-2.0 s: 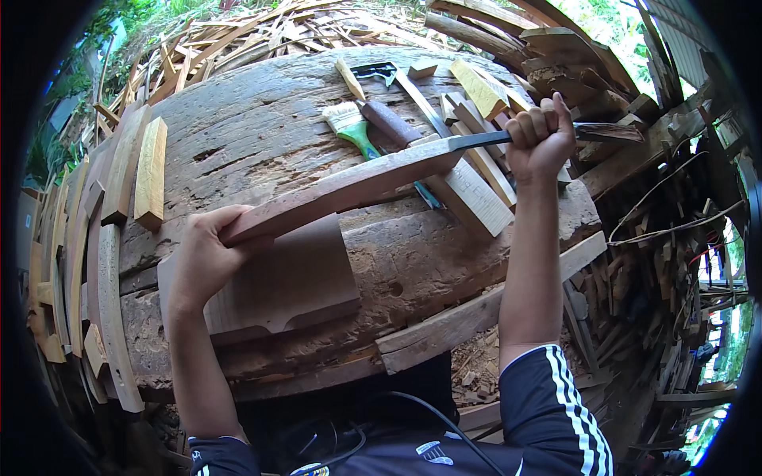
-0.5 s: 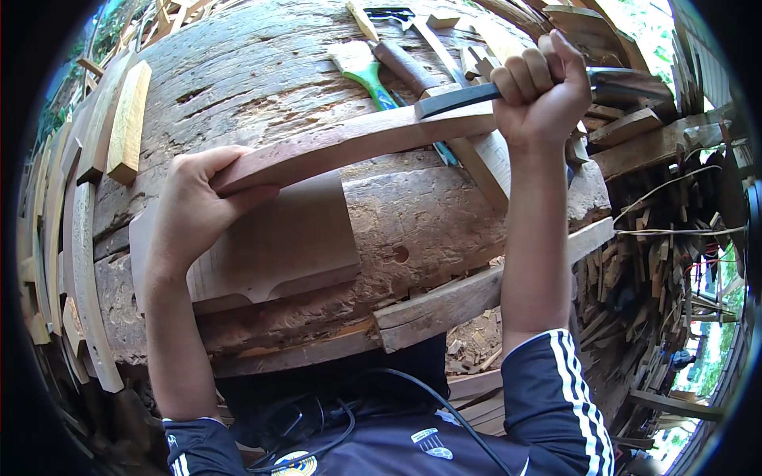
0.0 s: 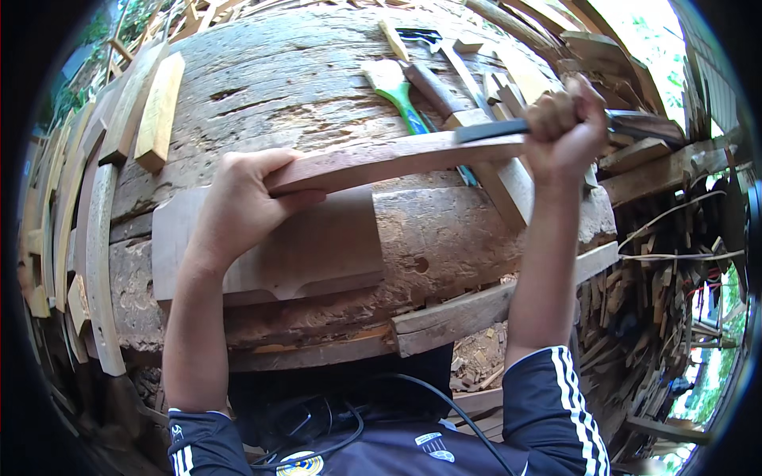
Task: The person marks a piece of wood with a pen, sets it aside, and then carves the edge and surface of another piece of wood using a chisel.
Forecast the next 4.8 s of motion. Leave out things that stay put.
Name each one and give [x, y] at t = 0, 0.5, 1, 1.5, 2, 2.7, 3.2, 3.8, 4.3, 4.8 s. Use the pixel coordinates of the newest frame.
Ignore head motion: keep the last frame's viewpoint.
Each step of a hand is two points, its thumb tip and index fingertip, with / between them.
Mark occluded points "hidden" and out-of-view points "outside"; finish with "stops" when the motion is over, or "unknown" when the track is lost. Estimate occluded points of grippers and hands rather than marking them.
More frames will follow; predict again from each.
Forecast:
long reddish wooden plank: [405, 156] [414, 155] [431, 155] [420, 141] [421, 159] [416, 155] [422, 158] [434, 168] [437, 172] [428, 171]
chisel with dark handle: [583, 121] [606, 136] [619, 129] [627, 143] [622, 145] [604, 89] [616, 123] [615, 120] [617, 125] [592, 104]
left hand: [310, 197]/[305, 169] [325, 193]/[316, 167] [338, 192]/[327, 167] [320, 187]/[313, 160] [314, 199]/[311, 172] [313, 196]/[309, 168] [318, 200]/[315, 172] [329, 215]/[328, 182] [344, 219]/[335, 185] [341, 221]/[332, 187]
right hand: [591, 81]/[587, 120] [605, 96]/[600, 131] [617, 102]/[609, 123] [619, 106]/[581, 97] [616, 112]/[603, 130] [617, 99]/[590, 71] [623, 113]/[603, 115] [623, 111]/[603, 109] [626, 116]/[605, 119] [604, 98]/[581, 98]

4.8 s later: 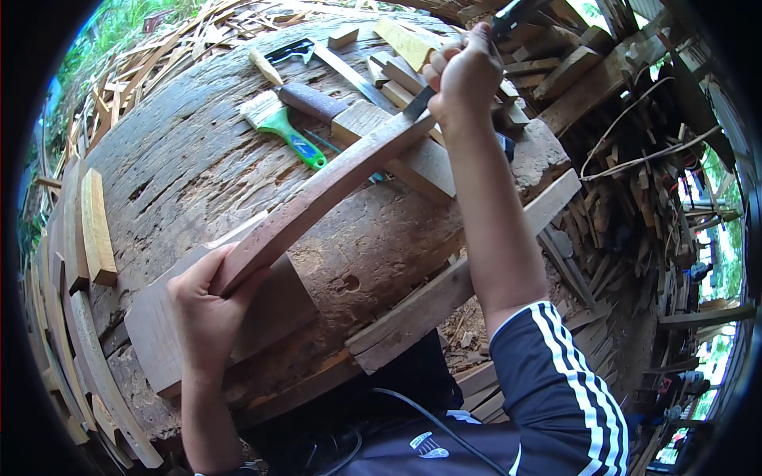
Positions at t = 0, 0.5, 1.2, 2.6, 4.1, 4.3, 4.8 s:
long reddish wooden plank: [324, 190] [328, 188] [320, 198] [319, 198] [303, 208] [314, 194] [323, 178]
chisel with dark handle: [480, 42] [487, 42] [473, 43] [482, 54] [387, 63] [443, 68] [457, 56]
left hand: [263, 272]/[243, 246] [263, 271]/[247, 245] [271, 270]/[251, 245] [275, 266]/[258, 243] [280, 265]/[265, 244] [281, 262]/[264, 241] [310, 285]/[297, 222]
right hand: [491, 29]/[465, 41] [500, 28]/[472, 42] [488, 30]/[458, 50] [492, 38]/[467, 59] [414, 41]/[387, 88] [454, 39]/[426, 76] [461, 39]/[436, 64]

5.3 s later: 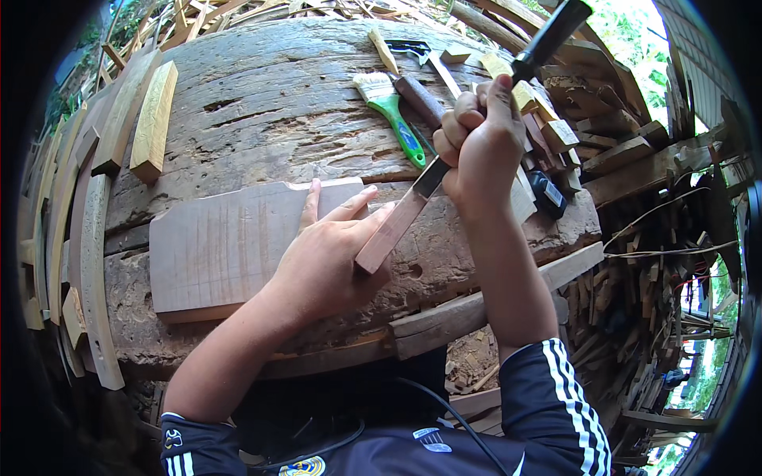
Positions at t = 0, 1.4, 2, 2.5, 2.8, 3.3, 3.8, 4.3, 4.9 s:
long reddish wooden plank: [419, 196] [406, 215] [451, 186] [441, 184] [442, 180] [436, 179] [435, 177] [429, 189] [424, 190]
chisel with dark handle: [500, 90] [482, 127] [566, 123] [586, 123] [585, 127] [579, 128] [576, 125] [564, 122] [545, 117]
left hand: [379, 268]/[395, 216] [383, 264]/[391, 211] [354, 265]/[398, 206] [371, 282]/[379, 192] [352, 275]/[373, 197] [336, 260]/[359, 189] [340, 257]/[354, 191] [378, 252]/[380, 180] [386, 245]/[389, 186]
right hand: [510, 75]/[487, 106] [501, 112]/[469, 164] [578, 113]/[548, 127] [591, 117]/[574, 125] [591, 118]/[574, 123] [589, 122]/[571, 127] [581, 114]/[564, 121] [570, 101]/[560, 114] [563, 100]/[548, 103]

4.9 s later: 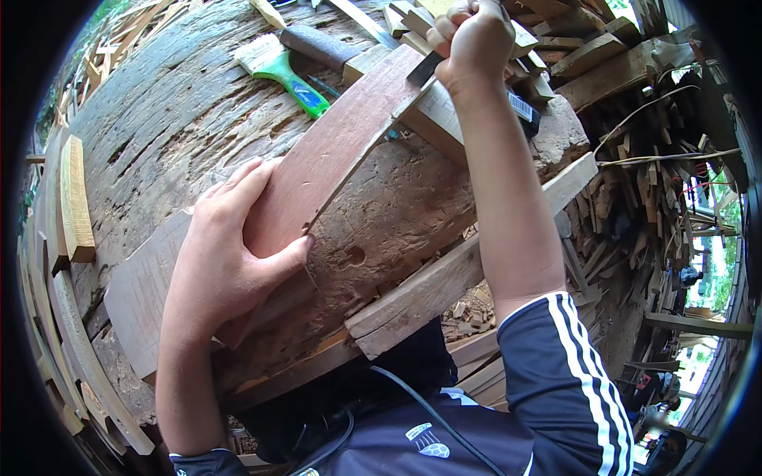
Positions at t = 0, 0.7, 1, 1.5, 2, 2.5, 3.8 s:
long reddish wooden plank: [330, 156] [323, 157] [319, 161] [320, 159] [328, 159] [318, 170] [313, 172]
chisel with dark handle: [479, 17] [460, 13] [450, 12] [454, 6] outside outside [449, 7]
left hand: [302, 242]/[288, 167] [293, 247]/[273, 170] [296, 254]/[272, 170] [297, 251]/[272, 167] [301, 252]/[281, 166] [300, 250]/[276, 170] [297, 253]/[275, 169]
right hand: outside outside outside outside outside outside outside/[452, 15]

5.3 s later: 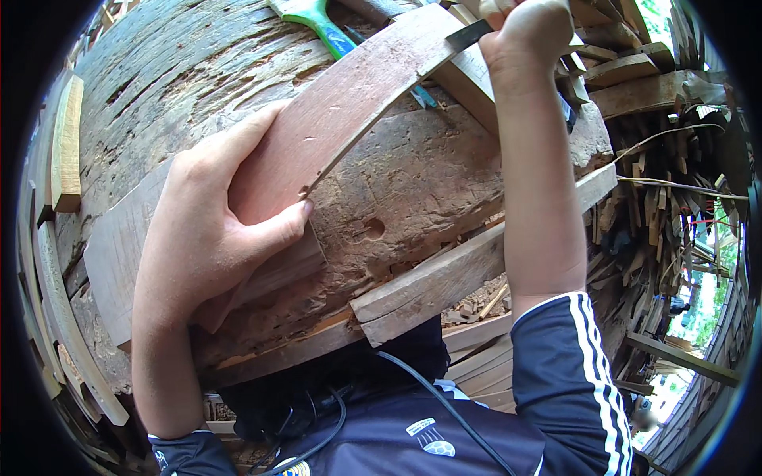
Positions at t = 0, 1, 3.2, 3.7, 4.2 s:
long reddish wooden plank: [326, 119] [313, 126] [319, 138] [316, 139] [333, 130]
chisel with dark handle: [488, 26] [418, 42] [444, 13] [414, 13] outside
left hand: [293, 212]/[275, 109] [289, 208]/[272, 108] [308, 207]/[291, 113] [302, 204]/[285, 120] [310, 199]/[293, 113]

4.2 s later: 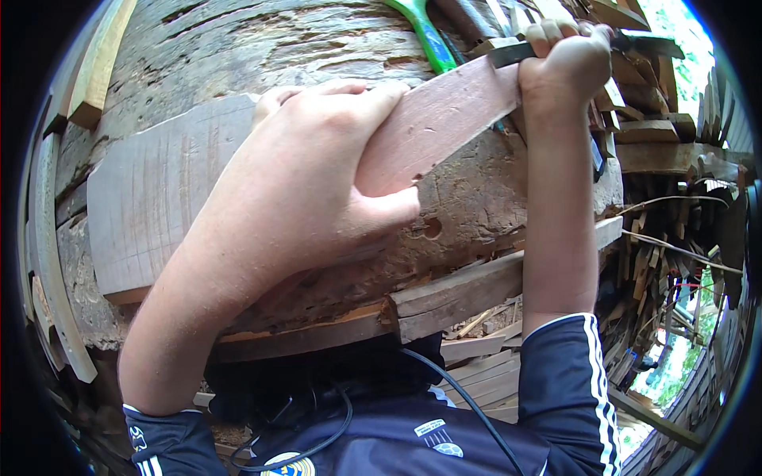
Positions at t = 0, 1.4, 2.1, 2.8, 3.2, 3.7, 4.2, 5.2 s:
long reddish wooden plank: [429, 125] [466, 113] [469, 109] [444, 88] [442, 79] [459, 80] [446, 84] [458, 89]
chisel with dark handle: [595, 42] [601, 42] [627, 58] [580, 32] [571, 29] [609, 52] [568, 38] [592, 26]
left hand: [388, 184]/[388, 94] [407, 188]/[409, 89] [395, 187]/[398, 90] [376, 175]/[377, 76] [374, 172]/[368, 73] [385, 175]/[382, 74] [391, 169]/[382, 68] [395, 173]/[376, 82]
right hand: [594, 17]/[570, 31] [608, 25]/[574, 36] [632, 45]/[601, 52] [617, 36]/[578, 43] [588, 15]/[550, 38] [614, 37]/[588, 51] [591, 20]/[560, 46] [584, 6]/[546, 27]

